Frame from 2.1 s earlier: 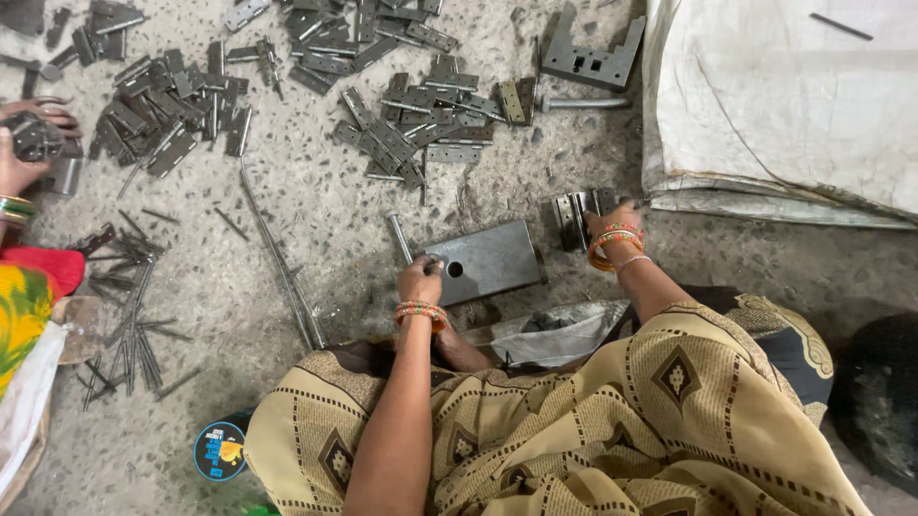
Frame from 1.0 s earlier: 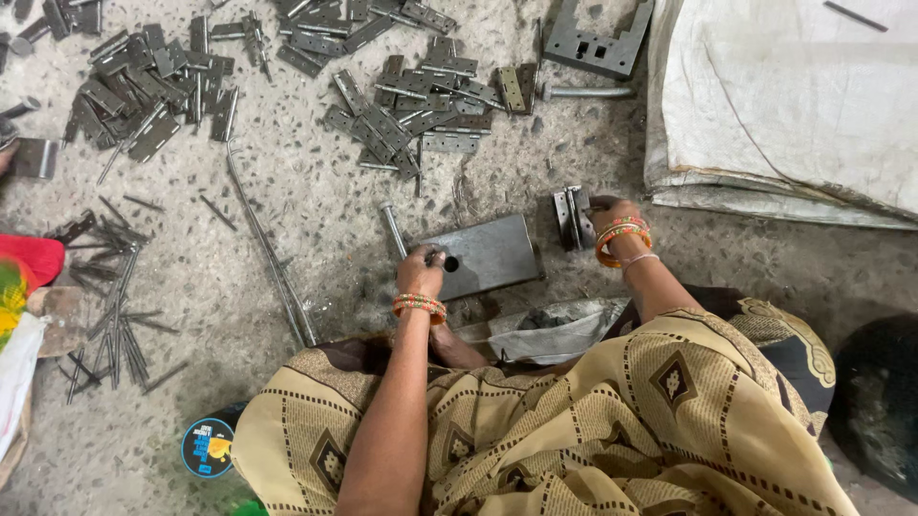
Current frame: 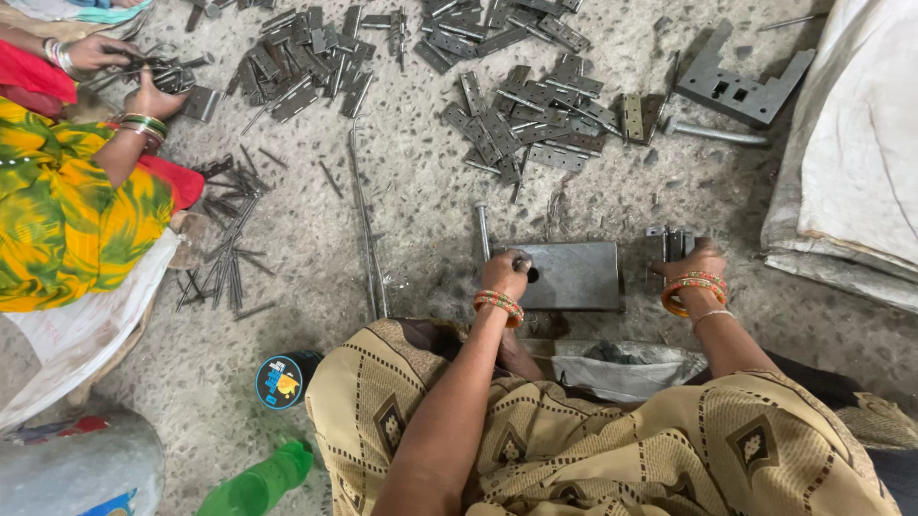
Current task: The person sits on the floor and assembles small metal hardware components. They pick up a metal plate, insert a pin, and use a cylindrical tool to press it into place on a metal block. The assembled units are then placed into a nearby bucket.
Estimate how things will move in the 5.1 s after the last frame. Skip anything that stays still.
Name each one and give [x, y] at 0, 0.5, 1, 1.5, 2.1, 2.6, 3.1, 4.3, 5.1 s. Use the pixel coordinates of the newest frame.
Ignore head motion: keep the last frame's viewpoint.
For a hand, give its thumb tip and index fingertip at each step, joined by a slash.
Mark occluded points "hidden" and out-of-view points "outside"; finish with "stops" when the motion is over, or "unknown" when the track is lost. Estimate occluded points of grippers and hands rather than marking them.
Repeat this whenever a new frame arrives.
stack of metal hinges: [671, 247] [664, 258] [643, 250] [631, 257] [620, 248] [634, 246] [637, 259] [642, 251] [605, 228]
large steel bolt: [485, 238] [485, 238] [485, 238] [485, 238] [485, 238] [485, 238] [485, 238] [485, 238] [489, 259]
dark steel hinge: hidden [495, 167] [488, 158] [478, 160] [601, 218] hidden hidden hidden hidden
dark steel hinge: hidden hidden hidden hidden hidden [538, 126] [549, 117] [638, 247] hidden
left hand: [530, 259]/[525, 255] [497, 186]/[488, 190] [489, 154]/[454, 150] [460, 159]/[457, 161] [581, 221]/[582, 213] [526, 208]/[523, 200] [562, 122]/[567, 113] [612, 211]/[612, 208] [480, 243]/[467, 238]
right hand: [645, 264]/[701, 246] [650, 256]/[675, 250] [638, 248]/[658, 240] [626, 252]/[634, 246] [644, 224]/[620, 230] [647, 237]/[645, 242] [643, 248]/[652, 262] [656, 235]/[641, 245] [592, 233]/[604, 215]

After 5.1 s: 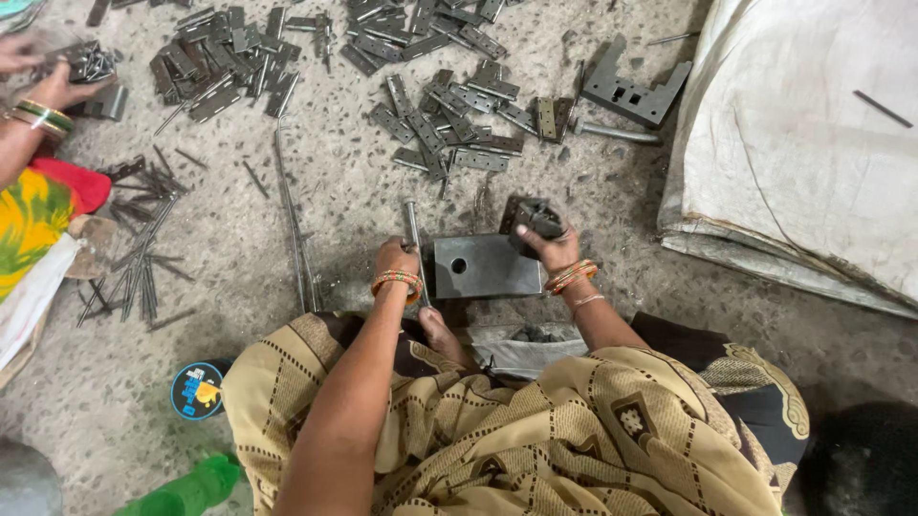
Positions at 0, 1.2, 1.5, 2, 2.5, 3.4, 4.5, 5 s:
stack of metal hinges: [532, 224] [522, 244] [516, 246] [513, 247] [515, 247] [508, 243] [515, 248] [514, 249]
large steel bolt: [416, 247] [414, 233] [437, 139] [493, 213] [508, 250] [523, 265] [496, 241] [519, 234]
left hand: [418, 244]/[405, 239] [430, 243]/[424, 244] [437, 222]/[425, 191] [468, 258]/[468, 236] [482, 275]/[481, 258] [494, 288]/[495, 265] [472, 270]/[470, 258] [487, 272]/[485, 255]
right hand: [521, 228]/[531, 212] [503, 254]/[514, 236] stops

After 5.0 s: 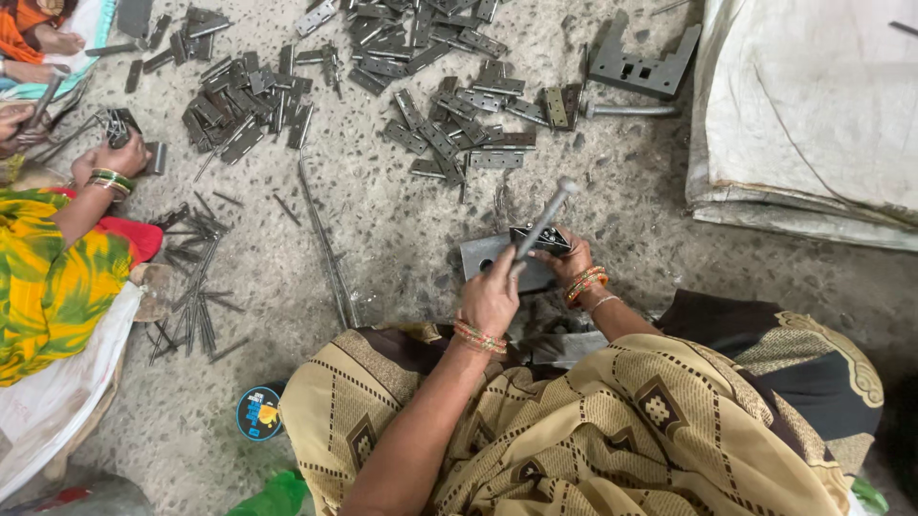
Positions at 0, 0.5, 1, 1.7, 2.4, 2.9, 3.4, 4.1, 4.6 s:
stack of metal hinges: [541, 241] [542, 240] [543, 239] [561, 227] [591, 217] [593, 204] [595, 189] [839, 304] hidden
large steel bolt: [541, 225] [547, 227] [527, 219] [412, 243] [420, 263] stops
left hand: [516, 268]/[512, 250] [523, 273]/[518, 259] [511, 266]/[507, 251] [443, 254]/[439, 249] [581, 230]/[565, 196] [597, 218]/[570, 196] [615, 207]/[572, 181] [501, 248]/[509, 252] [496, 254]/[500, 255]
right hand: [528, 251]/[533, 230] [528, 249]/[532, 232] [530, 249]/[533, 230] [547, 238]/[549, 221] [580, 227]/[599, 220] unknown

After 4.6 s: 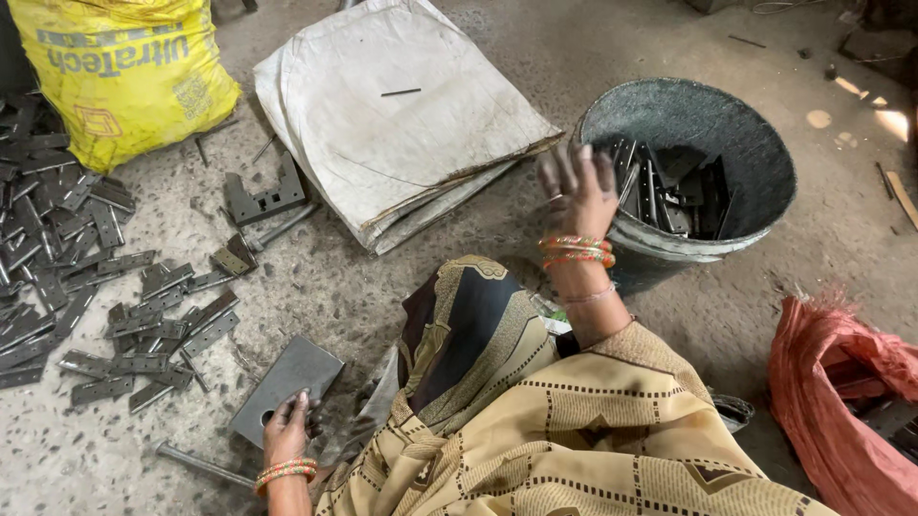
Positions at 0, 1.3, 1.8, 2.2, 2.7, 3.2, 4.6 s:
left hand: [302, 390]/[309, 388] [605, 258]/[592, 235] [556, 191]/[537, 168] [480, 210]/[461, 180] [479, 293]/[467, 253] [328, 311]/[324, 313] [223, 414]/[218, 418]

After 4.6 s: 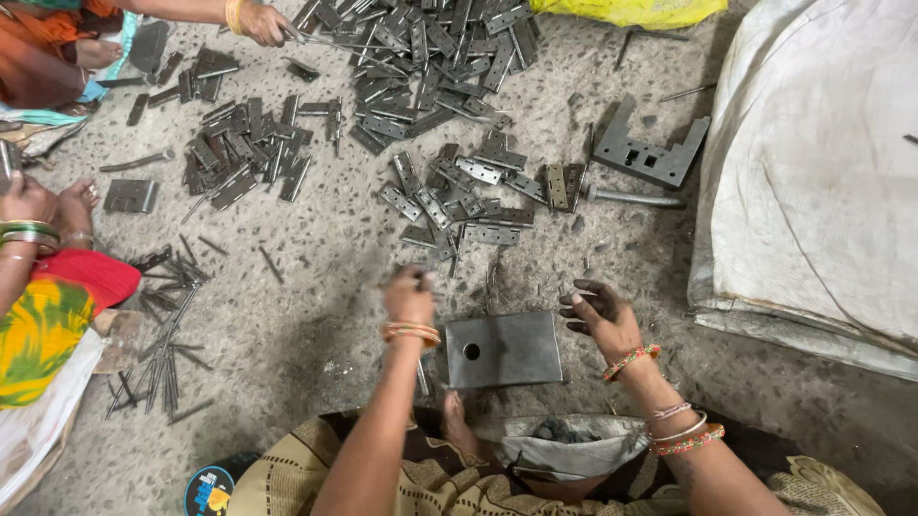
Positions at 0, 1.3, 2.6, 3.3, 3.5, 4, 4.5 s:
long thin metal rod: hidden [481, 85] [426, 266] [513, 59] [469, 83] [434, 263] [461, 182]
left hand: [431, 277]/[426, 275] [464, 136]/[459, 100] [379, 354]/[380, 297] [461, 139]/[469, 102] [421, 160]/[428, 123] [381, 352]/[382, 299] [427, 255]/[418, 210]
right hand: [579, 299]/[578, 283] [593, 290]/[608, 267] [583, 293]/[599, 268] [590, 299]/[606, 277] [592, 299]/[608, 278] [597, 285]/[613, 260] [611, 276]/[630, 254]

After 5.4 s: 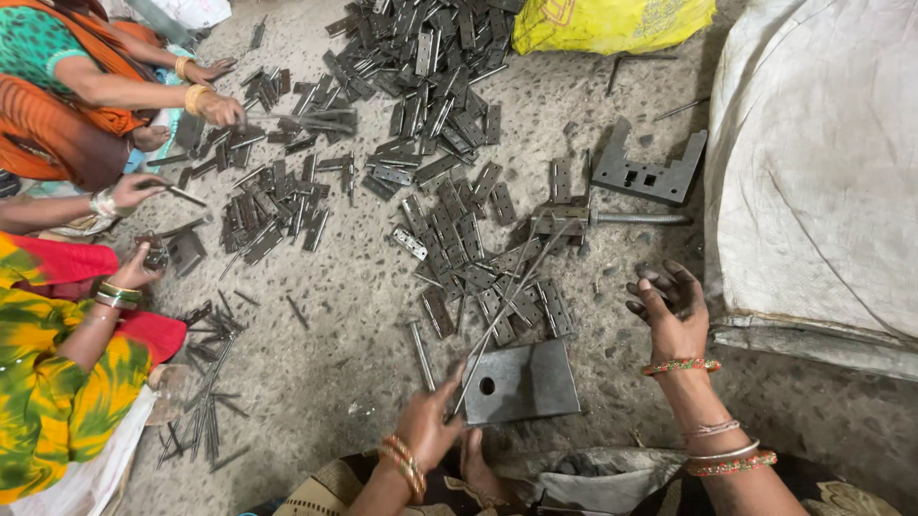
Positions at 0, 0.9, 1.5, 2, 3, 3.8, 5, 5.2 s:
long thin metal rod: [506, 308] [517, 313] [443, 119] [433, 197] [456, 127] [414, 270] [453, 288] [461, 312]
left hand: [460, 415]/[457, 359] [467, 422]/[466, 360] [436, 176]/[430, 153] [426, 250]/[419, 211] [445, 199]/[434, 161] [391, 362]/[382, 318] [429, 364]/[428, 311] [430, 401]/[428, 345]

